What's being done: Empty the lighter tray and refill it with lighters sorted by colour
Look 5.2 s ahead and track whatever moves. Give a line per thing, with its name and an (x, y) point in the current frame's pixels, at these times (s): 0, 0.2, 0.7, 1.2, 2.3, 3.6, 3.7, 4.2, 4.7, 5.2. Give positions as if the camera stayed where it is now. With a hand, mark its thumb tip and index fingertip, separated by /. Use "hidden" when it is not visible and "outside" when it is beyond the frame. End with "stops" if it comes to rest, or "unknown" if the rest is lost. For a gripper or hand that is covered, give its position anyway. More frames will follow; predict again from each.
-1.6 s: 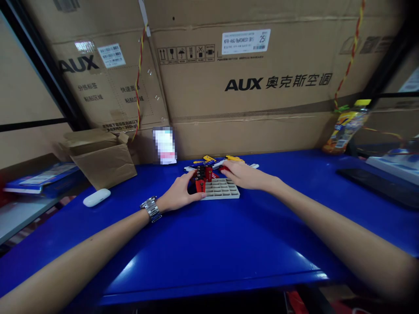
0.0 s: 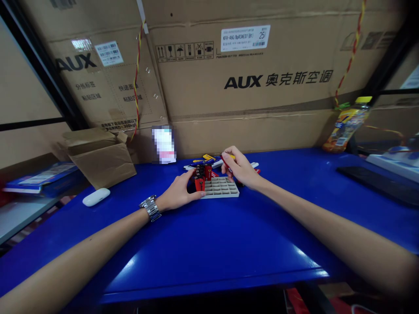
red lighter: (227, 165) (219, 174) (209, 175) (209, 174) (208, 174) hidden hidden hidden hidden hidden
red lighter: hidden hidden hidden hidden hidden (227, 157) (228, 157) (228, 163) (231, 162) (230, 165)
right hand: (221, 154)/(223, 158) (215, 163)/(214, 167) (209, 173)/(206, 166) (216, 166)/(209, 162) (218, 162)/(209, 162) (221, 156)/(224, 161) (220, 156)/(224, 160) (228, 149)/(227, 166) (232, 151)/(230, 167) (229, 154)/(228, 170)

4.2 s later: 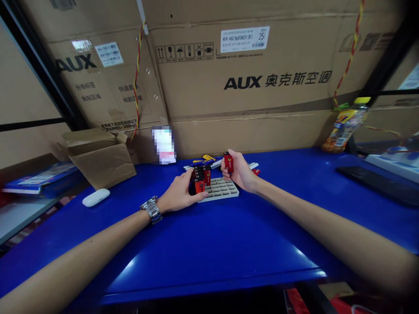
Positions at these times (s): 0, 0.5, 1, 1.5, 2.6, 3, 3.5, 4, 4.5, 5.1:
grey slotted lighter tray: (217, 189) (216, 188) (217, 187) (216, 188) (216, 189) (213, 182) (212, 179) stops
red lighter: (228, 163) (232, 161) (230, 165) (214, 167) (208, 177) (203, 171) stops
red lighter: hidden hidden hidden hidden hidden (239, 178) (238, 179) (237, 158) (240, 160) (235, 162)
left hand: (208, 193)/(201, 171) (208, 192)/(201, 173) (209, 192)/(203, 171) (208, 192)/(202, 174) (208, 200)/(203, 163) (204, 190)/(193, 158) (202, 187)/(192, 159) (202, 187)/(196, 160) stops
right hand: (228, 149)/(227, 166) (232, 151)/(230, 167) (229, 154)/(228, 170) (215, 162)/(214, 168) (215, 178)/(207, 168) (239, 164)/(235, 166) (245, 181)/(237, 179) (236, 161)/(233, 158) (226, 158)/(237, 167) (221, 160)/(235, 171)

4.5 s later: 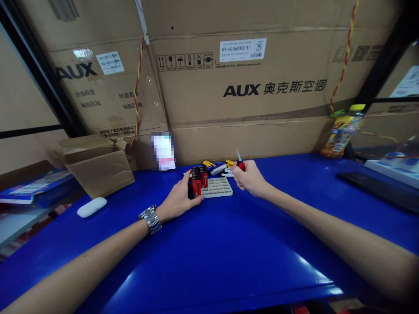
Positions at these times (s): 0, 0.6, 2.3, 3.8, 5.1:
red lighter: (242, 167) (237, 170) (211, 187) stops
red lighter: (259, 181) (259, 181) (259, 181) (234, 166) (234, 173)
left hand: (203, 197)/(198, 169) (203, 197)/(198, 169) (208, 205)/(202, 170) (207, 201)/(200, 170) (207, 201)/(201, 170)
right hand: (227, 166)/(239, 175) (223, 168)/(238, 179) (219, 189)/(208, 178) (227, 170)/(234, 165) (229, 159)/(231, 170)

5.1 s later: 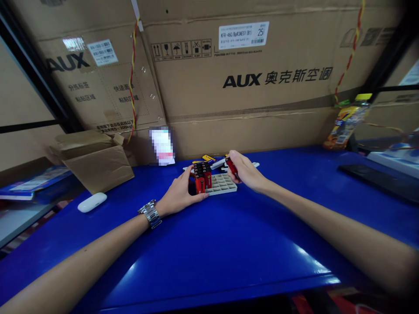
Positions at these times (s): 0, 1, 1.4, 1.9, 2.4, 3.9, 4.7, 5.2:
red lighter: (232, 167) (211, 182) (210, 184) stops
white lighter: (255, 165) (255, 165) (255, 165) (250, 167) (247, 164) (219, 164) (218, 166) (219, 174)
right hand: (228, 152)/(230, 164) (216, 176)/(214, 176) (211, 183)/(216, 188) (246, 167)/(241, 167) (247, 167)/(246, 167) (226, 157)/(221, 167) (217, 177)/(222, 181) (220, 169)/(215, 171)

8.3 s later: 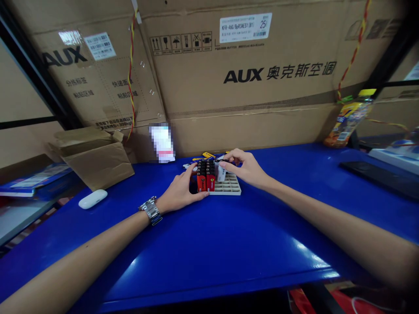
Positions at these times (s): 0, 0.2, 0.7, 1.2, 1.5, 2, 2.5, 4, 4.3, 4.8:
grey slotted lighter tray: (219, 186) (219, 186) (220, 186) (220, 185) (220, 186) (219, 185) (216, 182) (205, 176) (202, 178) (199, 178)
white lighter: (221, 173) (220, 173) (219, 173) (218, 173) (219, 173) (200, 164) stops
white lighter: (187, 166) (187, 166) (187, 166) (187, 166) (187, 166) (187, 166) hidden (188, 174) (189, 172) (185, 184)
left hand: (207, 193)/(202, 162) (207, 193)/(202, 162) (209, 193)/(202, 162) (209, 193)/(202, 162) (209, 193)/(200, 162) (208, 193)/(201, 162) (207, 190)/(200, 161) (192, 169)/(189, 174) (195, 169)/(197, 168) (187, 173)/(184, 191)
right hand: (220, 164)/(223, 164) (219, 165)/(219, 164) (221, 168)/(218, 158) (221, 164)/(214, 156) (222, 164)/(214, 155) (231, 163)/(229, 167) (235, 164)/(232, 166) (217, 181)/(210, 176) (213, 183)/(207, 178) (212, 183)/(206, 177)

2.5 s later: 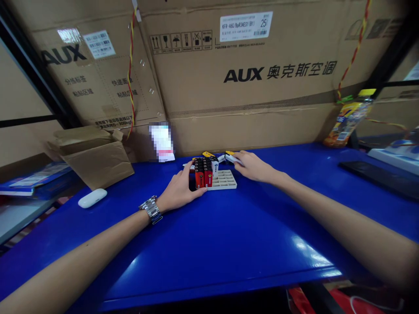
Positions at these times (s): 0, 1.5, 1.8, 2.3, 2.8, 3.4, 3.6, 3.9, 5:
grey slotted lighter tray: (215, 181) (204, 176) (202, 177) (199, 177) (199, 177) (199, 177) (199, 177) (199, 177) (201, 180)
white lighter: hidden (188, 173) (189, 171) (185, 183) (183, 181) (195, 187) (198, 190) (207, 170) (204, 170)
left hand: (206, 189)/(200, 160) (191, 168)/(188, 173) (195, 168)/(197, 167) (187, 172)/(184, 190) (185, 170)/(182, 189) (198, 171)/(197, 180) (202, 173)/(198, 181) unknown
right hand: (234, 163)/(232, 166) (216, 181)/(210, 175) (213, 182)/(207, 177) (212, 182)/(206, 177) (213, 183)/(206, 176) (208, 186)/(197, 173) (206, 192)/(193, 184) (211, 170)/(212, 170) (210, 167)/(205, 170)

